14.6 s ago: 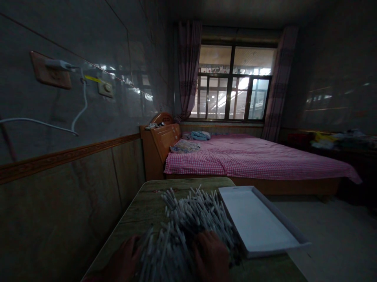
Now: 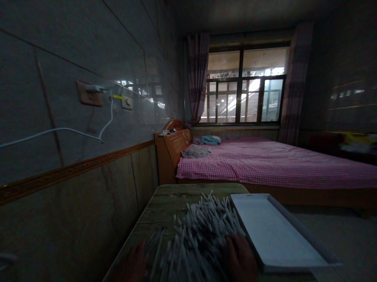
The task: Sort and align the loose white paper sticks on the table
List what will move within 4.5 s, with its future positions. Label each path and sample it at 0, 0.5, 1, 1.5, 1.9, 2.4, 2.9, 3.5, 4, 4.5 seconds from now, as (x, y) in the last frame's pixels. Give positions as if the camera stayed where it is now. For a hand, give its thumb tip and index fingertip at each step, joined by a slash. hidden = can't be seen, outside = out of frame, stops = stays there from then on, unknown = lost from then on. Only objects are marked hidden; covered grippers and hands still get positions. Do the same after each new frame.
bunch of white paper sticks: (183, 257) (175, 261) (175, 264) outside stops
white paper stick: hidden hidden hidden (180, 273) (182, 250) (177, 256) (176, 254) (176, 253) (175, 253) (171, 249)
right hand: (228, 240)/(225, 241) (229, 238)/(227, 239) (216, 253)/(211, 248) (192, 279)/(186, 272) (204, 255)/(195, 261) (202, 257)/(202, 278) (204, 258)/(201, 274) (203, 259)/(198, 259) (204, 253)/(200, 266) (212, 249)/(207, 248)

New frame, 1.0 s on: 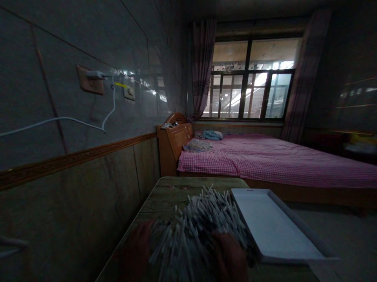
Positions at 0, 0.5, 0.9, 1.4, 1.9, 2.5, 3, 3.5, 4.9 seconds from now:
bunch of white paper sticks: (177, 251) (182, 268) (183, 268) (183, 268) (183, 268) (183, 268) (183, 268) (183, 268) (183, 258)
white paper stick: hidden (181, 259) (183, 238) (178, 243) (177, 241) (177, 240) (177, 240) (173, 236) hidden
left hand: (139, 243)/(154, 224) (164, 248)/(180, 233) (175, 238)/(180, 233) (179, 240)/(181, 241) (179, 238)/(180, 238) (179, 238)/(180, 238) (178, 237)/(180, 237) (175, 235)/(175, 235) unknown
right hand: (216, 242)/(210, 238) (193, 265)/(187, 258) (204, 244)/(195, 248) (202, 246)/(202, 264) (204, 246)/(201, 261) (203, 248)/(199, 247) (204, 242)/(200, 253) (212, 238)/(207, 238) (220, 232)/(216, 222)

